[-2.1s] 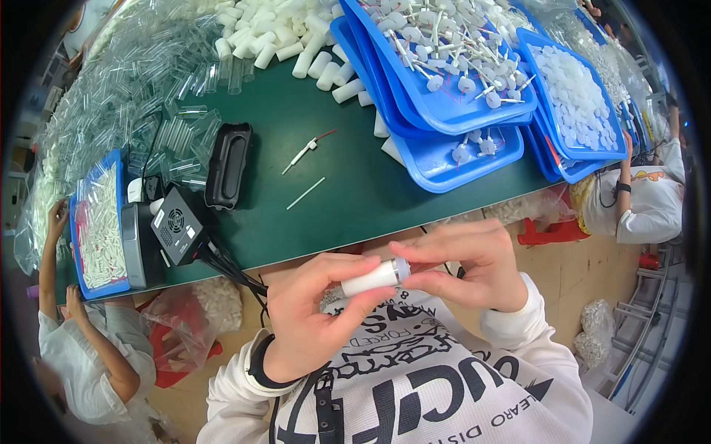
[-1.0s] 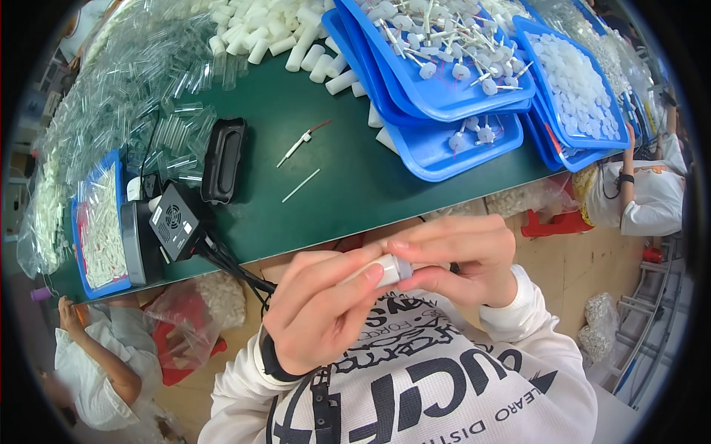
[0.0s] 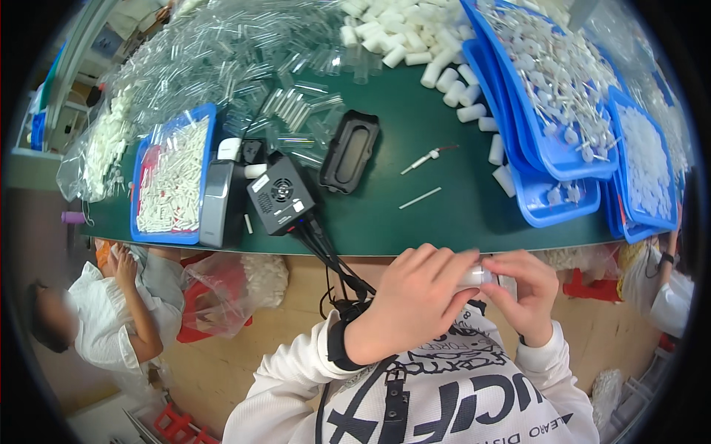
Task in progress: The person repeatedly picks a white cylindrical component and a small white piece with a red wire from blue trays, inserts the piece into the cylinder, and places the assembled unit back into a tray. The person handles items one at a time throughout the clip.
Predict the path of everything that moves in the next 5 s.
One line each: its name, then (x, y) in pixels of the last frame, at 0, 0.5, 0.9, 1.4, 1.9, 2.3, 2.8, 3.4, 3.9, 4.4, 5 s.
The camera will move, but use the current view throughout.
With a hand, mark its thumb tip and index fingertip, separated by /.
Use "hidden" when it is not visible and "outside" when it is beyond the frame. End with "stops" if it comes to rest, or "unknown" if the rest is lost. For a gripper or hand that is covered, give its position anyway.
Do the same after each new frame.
clear tube with white core and wired cap: (472, 276) (441, 316) (439, 302) (442, 313) (452, 303) (467, 290) (479, 298) (460, 277) (485, 277) (490, 297) (483, 296)
left hand: (465, 288)/(473, 254) (433, 319)/(426, 308) (427, 306)/(421, 296) (438, 320)/(427, 308) (467, 322)/(472, 303) (475, 302)/(466, 286) (473, 309)/(467, 287) (465, 288)/(463, 270) (482, 287)/(491, 259) (487, 303)/(501, 265) (481, 305)/(494, 267)
right hand: (482, 288)/(488, 262) (451, 320)/(450, 307) (444, 308)/(444, 294) (452, 323)/(452, 311) (464, 311)/(468, 290) (480, 299)/(483, 280) (486, 304)/(488, 288) (478, 289)/(472, 268) (508, 293)/(517, 256) (508, 303)/(518, 286) (513, 308)/(517, 278)

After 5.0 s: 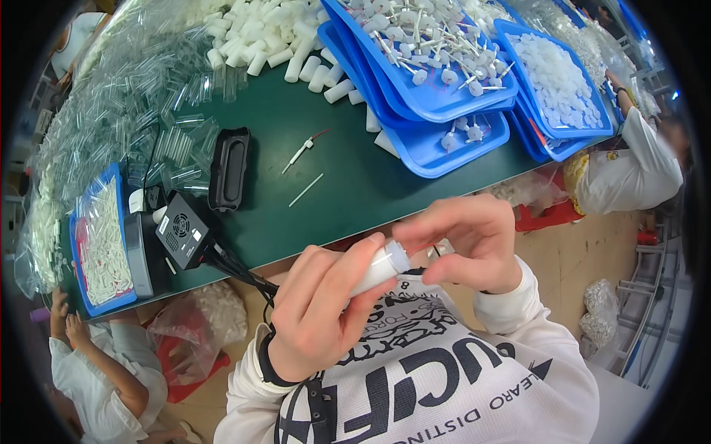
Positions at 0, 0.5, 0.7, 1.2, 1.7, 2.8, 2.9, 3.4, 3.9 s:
clear tube with white core and wired cap: (379, 268) (390, 271) (393, 261) (375, 276) (374, 262) (396, 307) (396, 309) (401, 282) (446, 222)
left hand: (385, 276)/(375, 235) (383, 275)/(381, 242) (365, 267)/(377, 235) (355, 284)/(378, 251) (364, 285)/(323, 270) (365, 318)/(346, 323) (363, 320)/(347, 329) (367, 294)/(365, 301) (406, 285)/(413, 254)
right hand: (414, 271)/(405, 238) (410, 266)/(402, 252) (411, 264)/(401, 231) (402, 283)/(405, 257) (403, 269)/(401, 228) (415, 321)/(436, 290) (414, 320)/(435, 288) (420, 289)/(426, 254) (457, 226)/(460, 212)

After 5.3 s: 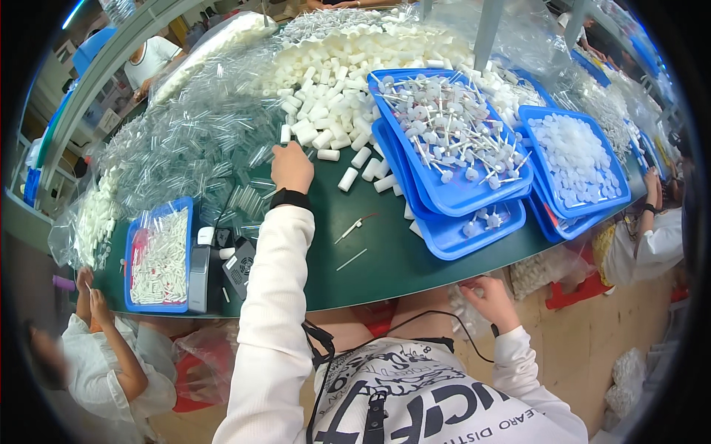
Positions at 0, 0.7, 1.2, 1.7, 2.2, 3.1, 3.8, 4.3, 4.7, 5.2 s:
white cylinder: hidden (400, 235) (390, 216) (381, 273) (391, 287) (399, 296) (417, 299) (417, 301) (419, 306) (397, 313)
white cap with stem and red wire: hidden hidden hidden (493, 165) (464, 312) (424, 296) (448, 302) (448, 301) (446, 302) (419, 311)
clear tube: hidden hidden hidden (335, 276) (346, 296) hidden (392, 310) (393, 310) (398, 314) (385, 324)
left hand: (302, 158)/(294, 151) (372, 189)/(349, 184) (388, 222)/(378, 211) (382, 286)/(373, 257) (395, 305)/(387, 278) (399, 303)/(399, 289) (401, 317)/(406, 285) (402, 312)/(401, 294) (411, 321)/(408, 300) (408, 323)/(400, 300)
right hand: (465, 290)/(464, 283) (455, 294)/(452, 287) (494, 179)/(491, 165) (494, 176)/(496, 158) (469, 324)/(455, 303) (421, 317)/(420, 287) (423, 308)/(420, 293) (419, 309)/(419, 295) (422, 316)/(419, 299) (419, 320)/(416, 296)

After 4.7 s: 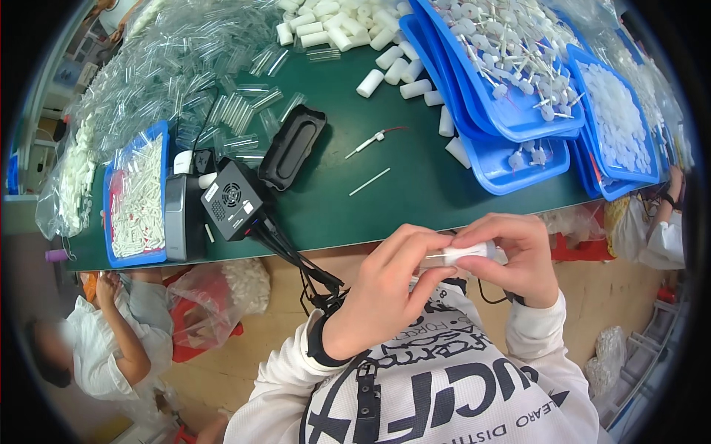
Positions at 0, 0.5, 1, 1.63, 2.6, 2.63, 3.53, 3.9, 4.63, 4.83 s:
white cylinder: (464, 253) (438, 263) (430, 272) (434, 273) (441, 279) (443, 280) (427, 289) (428, 290) (449, 282) (454, 287)
white cap with stem and red wire: (494, 251) (462, 260) (450, 267) (463, 269) (457, 279) (460, 281) (458, 284) (458, 283) (466, 271) (464, 279)
clear tube: (433, 260) (419, 275) (424, 276) (429, 275) (438, 280) (440, 281) (425, 290) (427, 290) (447, 284) (451, 288)
left hand: (447, 269)/(448, 243) (445, 273)/(440, 244) (432, 284)/(436, 248) (443, 290)/(443, 251) (437, 288)/(447, 265) (437, 289)/(449, 266) (442, 304)/(438, 266) (443, 301)/(438, 267) (443, 286)/(455, 256) (427, 290)/(454, 264)
right hand: (463, 265)/(461, 243) (461, 272)/(461, 240) (455, 270)/(451, 251) (471, 280)/(465, 246) (470, 275)/(485, 241) (463, 282)/(479, 248) (453, 316)/(470, 260) (442, 322)/(456, 264) (453, 303)/(471, 251) (445, 305)/(466, 257)

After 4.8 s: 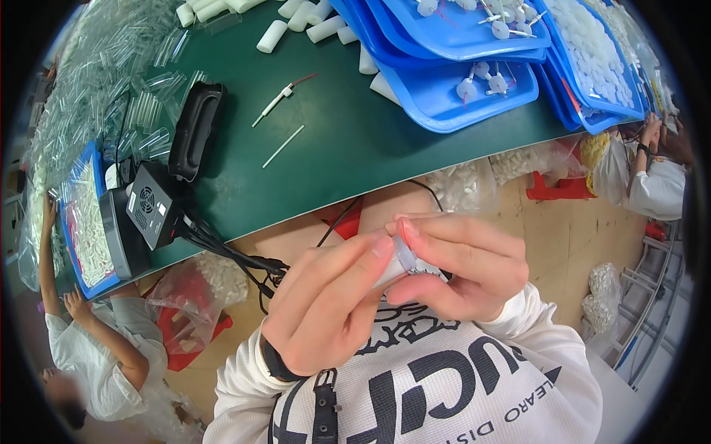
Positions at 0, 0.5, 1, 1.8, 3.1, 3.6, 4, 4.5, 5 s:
white cylinder: (389, 269) (371, 213) (388, 192) hidden hidden hidden hidden hidden hidden
white cap with stem and red wire: (405, 254) (408, 200) (418, 186) hidden hidden hidden hidden hidden hidden
clear tube: (389, 269) (368, 214) (386, 192) hidden hidden hidden hidden hidden hidden
white cylinder: hidden hidden hidden hidden (307, 70) (343, 99) (326, 135) (368, 188) (381, 182)
white cap with stem and red wire: hidden hidden hidden hidden hidden (520, 14) (499, 110) (471, 161) (449, 162)
left hand: (363, 270)/(382, 238) (367, 242)/(326, 211) (373, 205)/(359, 197) (217, 27)/(211, 16) (310, 114)/(217, 111) (332, 129)/(278, 136) (325, 168)/(245, 172) (350, 198)/(310, 242) (380, 209)/(312, 223)
right hand: (386, 289)/(398, 227) (398, 223)/(402, 173) (411, 204)/(410, 172) (447, 180)/(451, 167) outside (487, 7)/outside (473, 113)/(488, 83) (458, 189)/(452, 154) (436, 226)/(431, 113)

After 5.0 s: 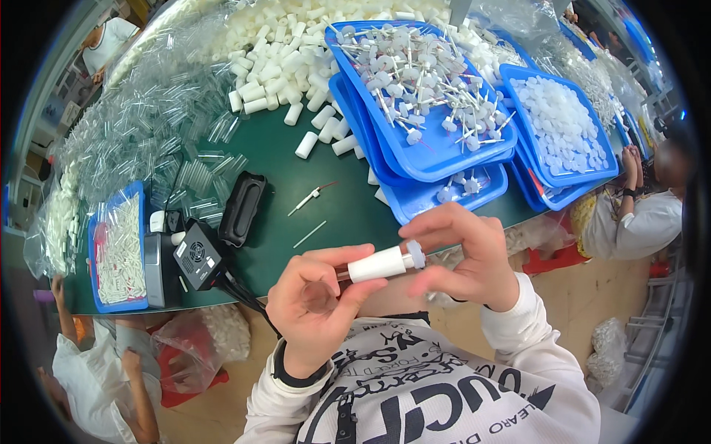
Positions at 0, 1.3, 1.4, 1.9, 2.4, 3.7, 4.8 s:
white cylinder: (377, 265) (395, 266) (399, 278) (384, 299) (361, 304) (378, 324) (381, 321)
white cap with stem and red wire: (414, 254) (428, 263) (430, 273) (410, 287) (381, 295) (401, 316) (402, 307)
clear tube: (341, 273) (364, 275) (365, 285) (349, 312) (358, 306) (376, 325) (381, 321)
left hand: (375, 281)/(335, 286) (378, 286)/(368, 259) (380, 295)/(372, 269) (367, 315)/(355, 291) (368, 309)/(363, 283) (389, 329)/(384, 306) (388, 333)/(397, 310)
right hand: (407, 291)/(406, 227) (401, 276)/(403, 256) (403, 286)/(406, 268) (411, 300)/(407, 275) (387, 307)/(381, 284) (410, 321)/(400, 301) (402, 322)/(408, 301)

